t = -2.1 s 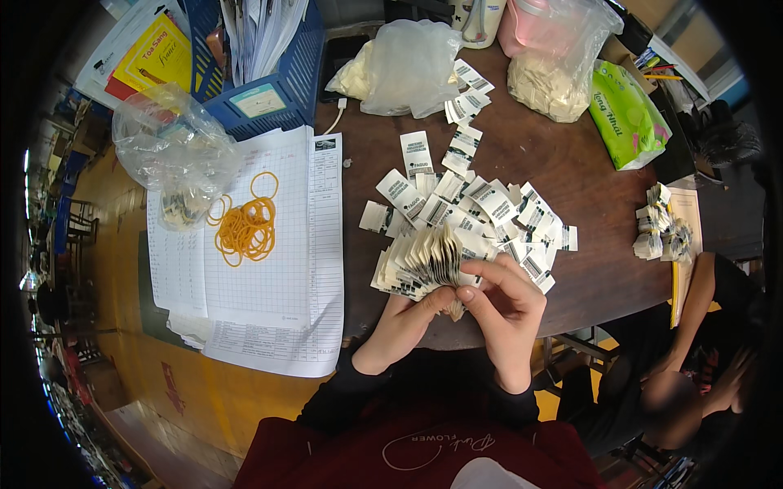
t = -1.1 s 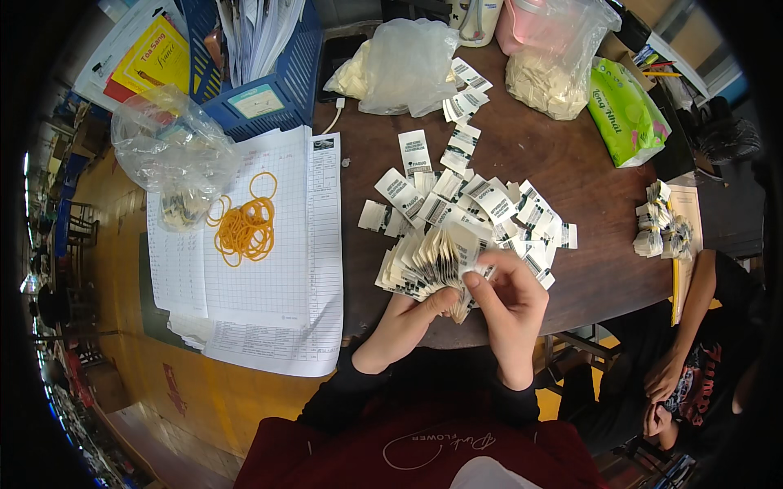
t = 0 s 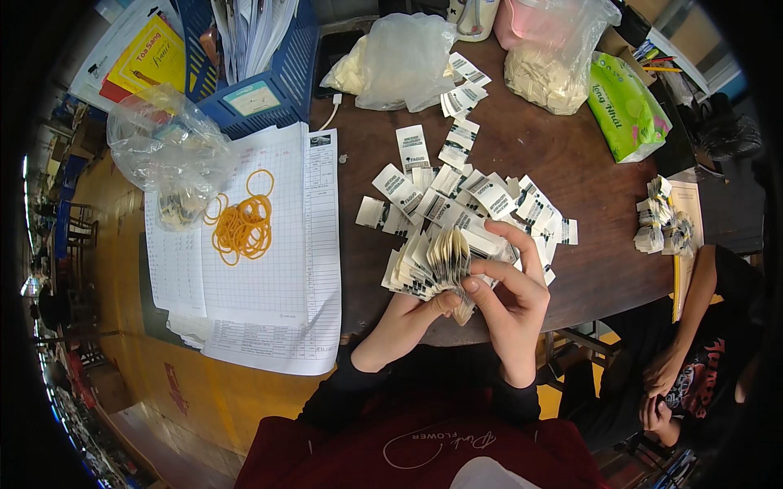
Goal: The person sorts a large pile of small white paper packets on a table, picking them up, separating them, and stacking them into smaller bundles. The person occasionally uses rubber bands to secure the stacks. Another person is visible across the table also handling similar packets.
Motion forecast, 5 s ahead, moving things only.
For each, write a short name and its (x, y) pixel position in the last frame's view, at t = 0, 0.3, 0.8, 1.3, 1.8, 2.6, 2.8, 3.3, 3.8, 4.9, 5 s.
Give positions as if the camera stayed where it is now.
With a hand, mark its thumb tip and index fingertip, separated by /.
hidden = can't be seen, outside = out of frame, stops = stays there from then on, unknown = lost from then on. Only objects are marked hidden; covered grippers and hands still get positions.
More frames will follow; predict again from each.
left hand: (451, 296)/(455, 256) (449, 297)/(452, 257) (451, 294)/(454, 267) (452, 294)/(456, 267) (451, 295)/(458, 266) (451, 300)/(458, 274) (455, 303)/(458, 266) (456, 304)/(458, 270) (457, 305)/(459, 270) (461, 312)/(459, 272) (461, 312)/(458, 269)

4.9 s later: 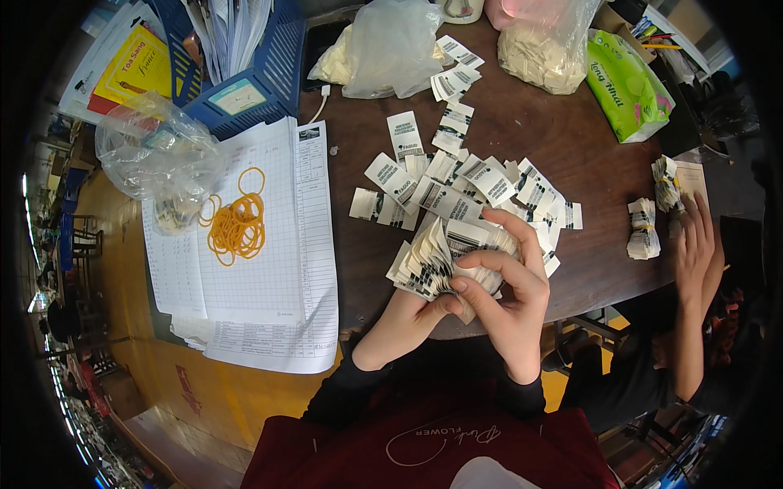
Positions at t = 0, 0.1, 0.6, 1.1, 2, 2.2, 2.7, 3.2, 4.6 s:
thick stack of white paper packets: (445, 258) (445, 258) (449, 259) (450, 262) (365, 335) (219, 367) (193, 351) (230, 322) (333, 305)
small stack of white paper packets: hidden hidden hidden hidden hidden (268, 311) (252, 286) (239, 276) (239, 276)
left hand: (462, 303)/(459, 262) (462, 304)/(459, 259) (465, 298)/(462, 262) (463, 301)/(462, 266) (399, 351)/(386, 295) (245, 368)/(245, 330) (201, 365)/(207, 322) (236, 345)/(247, 289) (353, 334)/(352, 283)
right hand: (454, 281)/(464, 261) (455, 280)/(464, 261) (468, 275)/(467, 261) (454, 287)/(466, 264) (389, 324)/(386, 290) (266, 306)/(234, 261) (256, 270)/(218, 262) (258, 323)/(233, 306) (353, 312)/(338, 296)

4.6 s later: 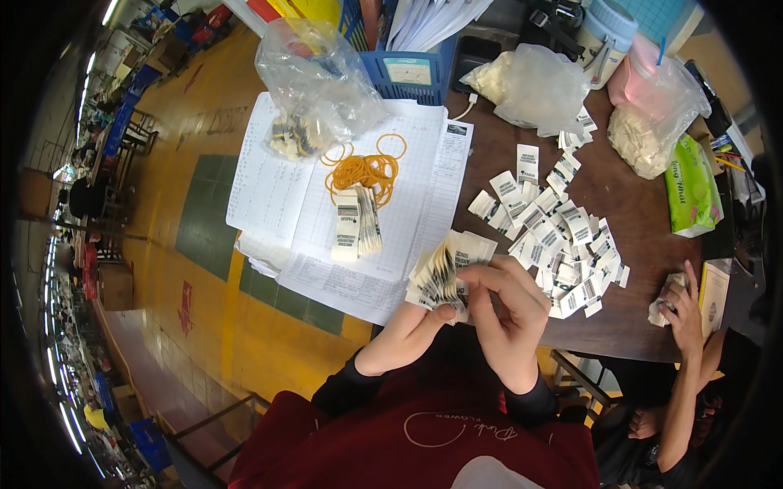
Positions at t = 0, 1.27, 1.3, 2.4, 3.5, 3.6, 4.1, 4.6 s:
thick stack of white paper packets: (445, 274) (444, 274) (444, 274) (282, 266) (481, 269) (483, 267) (508, 265) (509, 266)
left hand: (450, 303)/(456, 263) (445, 309)/(454, 260) (446, 309)/(453, 254) (287, 263)/(304, 245) (487, 296)/(482, 242) (490, 296)/(485, 243) (516, 294)/(507, 242) (517, 292)/(508, 240)
right hand: (464, 285)/(466, 267) (444, 301)/(454, 277) (445, 299)/(454, 277) (349, 239)/(349, 195) (487, 291)/(503, 261) (492, 289)/(510, 258) (519, 286)/(544, 262) (508, 286)/(520, 265)

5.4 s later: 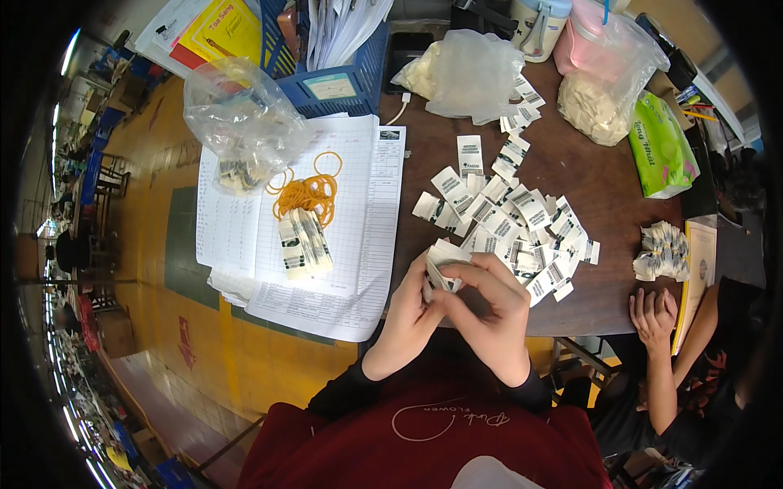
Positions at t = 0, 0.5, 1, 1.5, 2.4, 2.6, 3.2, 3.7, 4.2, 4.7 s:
thick stack of white paper packets: (445, 267) (405, 286) (371, 290) (357, 277) (383, 273) (383, 279) (385, 280) (382, 278) (403, 263) (406, 253)
white paper packet: hidden hidden hidden hidden (516, 120) (517, 127) (504, 138) (517, 142) (552, 157) (406, 241)
left hand: (451, 296)/(439, 246) (404, 283)/(432, 266) (362, 283)/(399, 263) (348, 273)/(381, 250) (395, 278)/(399, 247) (380, 273)/(395, 254) (380, 271)/(400, 258) (380, 270)/(398, 257) (403, 256)/(424, 242) (395, 254)/(419, 227)
right hand: (452, 287)/(450, 271) (450, 227)/(449, 189) (446, 214)/(443, 179) (442, 241)/(440, 216) (521, 123)/(514, 103) (520, 139)/(520, 114) (523, 148)/(515, 134) (527, 157)/(529, 145) (564, 166)/(562, 158) (429, 259)/(426, 241)

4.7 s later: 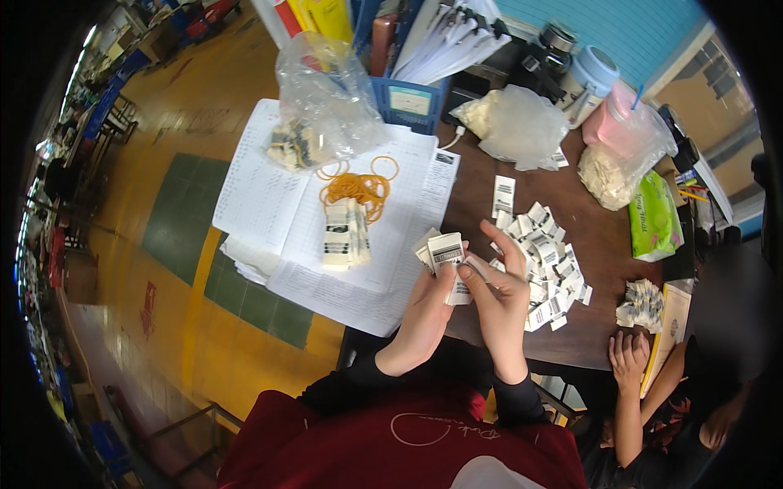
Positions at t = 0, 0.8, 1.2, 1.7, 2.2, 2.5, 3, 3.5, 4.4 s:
thick stack of white paper packets: (444, 262) (351, 253) (340, 235) (361, 227) (378, 224) (347, 231) (344, 235) (332, 226) (271, 203)
yellow rubber band: (384, 167) (384, 167) (384, 167) (384, 167) (393, 168) (397, 173) (399, 177) (454, 157) (351, 235)
left hand: (437, 260)/(456, 243) (363, 286)/(339, 239) (339, 257)/(318, 223) (363, 247)/(344, 231) (378, 250)/(358, 229) (338, 257)/(329, 224) (338, 262)/(329, 222) (323, 239)/(323, 211) (272, 227)/(277, 198)
right hand: (465, 271)/(465, 255) (379, 288)/(379, 227) (348, 229)/(332, 191) (398, 187)/(394, 163) (404, 185)/(404, 177) (405, 186)/(405, 180) (407, 191)/(411, 182) (451, 170)/(450, 167) (421, 252)/(430, 256)

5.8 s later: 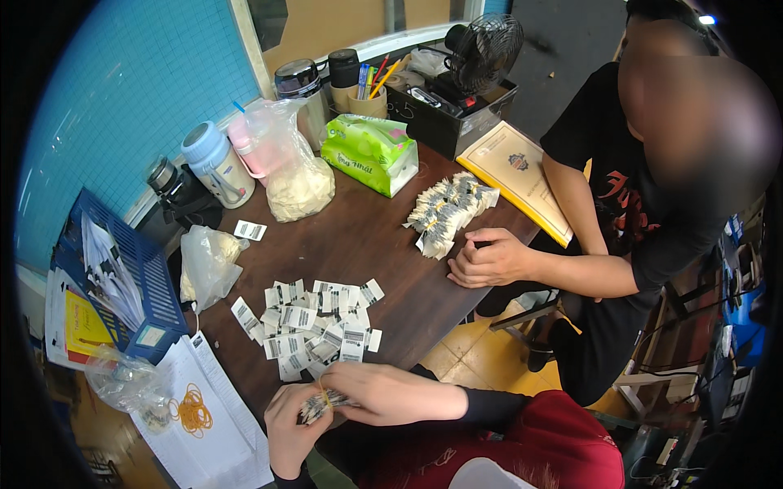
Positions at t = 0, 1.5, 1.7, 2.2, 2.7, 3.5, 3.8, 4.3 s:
white paper packet: hidden (282, 311) (277, 368) (254, 392) (257, 390) (235, 398) (233, 400) (245, 386)
few white paper packets: hidden hidden hidden (288, 355) (259, 336) (270, 395) (270, 398) (273, 385)
left hand: (330, 408)/(310, 392) (273, 388)/(273, 379) (260, 386)/(272, 350) (235, 384)/(244, 365) (243, 386)/(252, 360) (232, 391)/(230, 370) (237, 387)/(225, 370) (232, 396)/(248, 350)
right hand: (344, 413)/(329, 388) (300, 315)/(286, 305) (287, 363)/(273, 347) (294, 347)/(298, 339) (271, 326)/(264, 331) (303, 400)/(295, 394) (297, 412)/(294, 404) (291, 395)/(265, 365)

